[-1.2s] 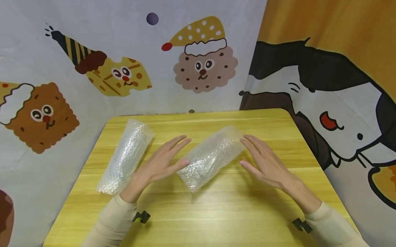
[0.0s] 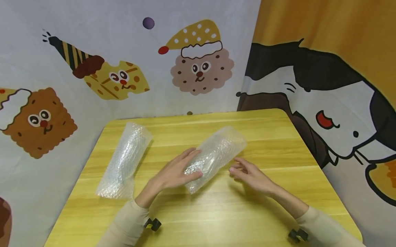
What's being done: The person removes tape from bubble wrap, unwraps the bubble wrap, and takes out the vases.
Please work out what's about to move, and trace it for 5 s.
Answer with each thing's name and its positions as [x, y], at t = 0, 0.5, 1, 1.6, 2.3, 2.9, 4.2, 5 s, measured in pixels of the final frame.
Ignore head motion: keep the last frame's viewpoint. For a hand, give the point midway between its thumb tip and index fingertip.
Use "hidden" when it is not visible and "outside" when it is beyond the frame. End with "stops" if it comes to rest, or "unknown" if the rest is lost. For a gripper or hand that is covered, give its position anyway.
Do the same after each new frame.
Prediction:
clear bubble wrap sheet: [214, 158] [213, 158] [211, 159] [203, 156] [190, 153] [189, 154] [200, 152] [202, 153]
left hand: [202, 163] [201, 164] [202, 163] [197, 160] [185, 158] [176, 152] [192, 149] [191, 149]
right hand: [233, 164] [226, 162] [220, 157] [210, 151] [196, 148] [199, 149] [215, 151] [212, 151]

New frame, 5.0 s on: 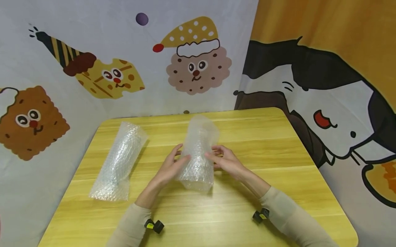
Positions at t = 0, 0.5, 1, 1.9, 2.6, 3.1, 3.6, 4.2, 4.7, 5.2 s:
clear bubble wrap sheet: [199, 154] [194, 154] [179, 155] [188, 156] [199, 156] [203, 157] [200, 157] [195, 158] [187, 158] [191, 158]
left hand: [187, 149] [184, 154] [170, 156] [183, 154] [199, 154] [199, 152] [192, 153] [185, 153] [180, 153] [186, 152]
right hand: [209, 151] [203, 152] [189, 153] [202, 158] [208, 150] [212, 153] [212, 154] [207, 156] [200, 158] [209, 157]

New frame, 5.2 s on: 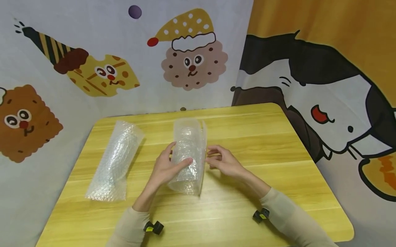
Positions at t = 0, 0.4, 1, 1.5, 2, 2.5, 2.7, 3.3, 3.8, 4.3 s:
right hand: [207, 154] [209, 147] [203, 152] [205, 152] [206, 152] [208, 152] [208, 153] [215, 154] [223, 158] [231, 153]

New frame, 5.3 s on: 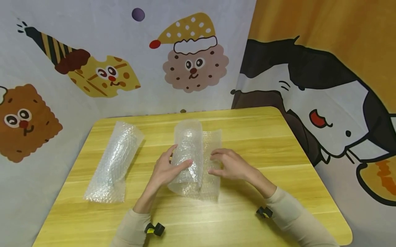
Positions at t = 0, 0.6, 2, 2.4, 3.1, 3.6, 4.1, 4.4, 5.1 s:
clear bubble wrap sheet: hidden [196, 160] [216, 153] [218, 153] [214, 154] [215, 155] [217, 154] [216, 154] [214, 155]
right hand: [211, 167] [213, 173] [233, 161] stops

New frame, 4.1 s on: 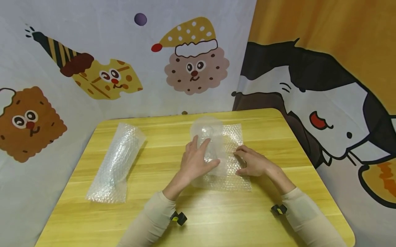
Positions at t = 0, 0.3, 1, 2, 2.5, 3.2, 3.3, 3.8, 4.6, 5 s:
clear bubble wrap sheet: [217, 155] [216, 155] [214, 156] [210, 157] [209, 157] [209, 156] [209, 156] [209, 157] [222, 153] [228, 152]
clear glass vase: [206, 150] [205, 151] [197, 151] [189, 152] [188, 152] [188, 150] [187, 150] [187, 152] [200, 149] [205, 149]
left hand: [215, 150] [211, 150] [200, 149] [183, 149] [179, 149] [193, 152] [193, 152] [191, 153] [205, 150] [209, 149]

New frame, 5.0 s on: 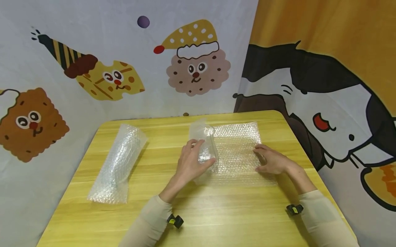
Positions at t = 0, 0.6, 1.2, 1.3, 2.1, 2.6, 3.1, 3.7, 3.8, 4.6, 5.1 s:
clear bubble wrap sheet: [229, 153] [225, 153] [222, 154] [220, 154] [212, 155] [212, 155] [212, 155] [212, 156] [212, 155] [215, 161] [215, 162]
clear glass vase: [207, 150] [202, 150] [201, 152] [200, 152] [200, 152] [200, 152] [200, 152] [200, 152] [200, 152] [201, 157] [202, 157]
left hand: [211, 150] [200, 151] [192, 151] [185, 151] [163, 158] [162, 159] [180, 161] [181, 167] [181, 167] unknown

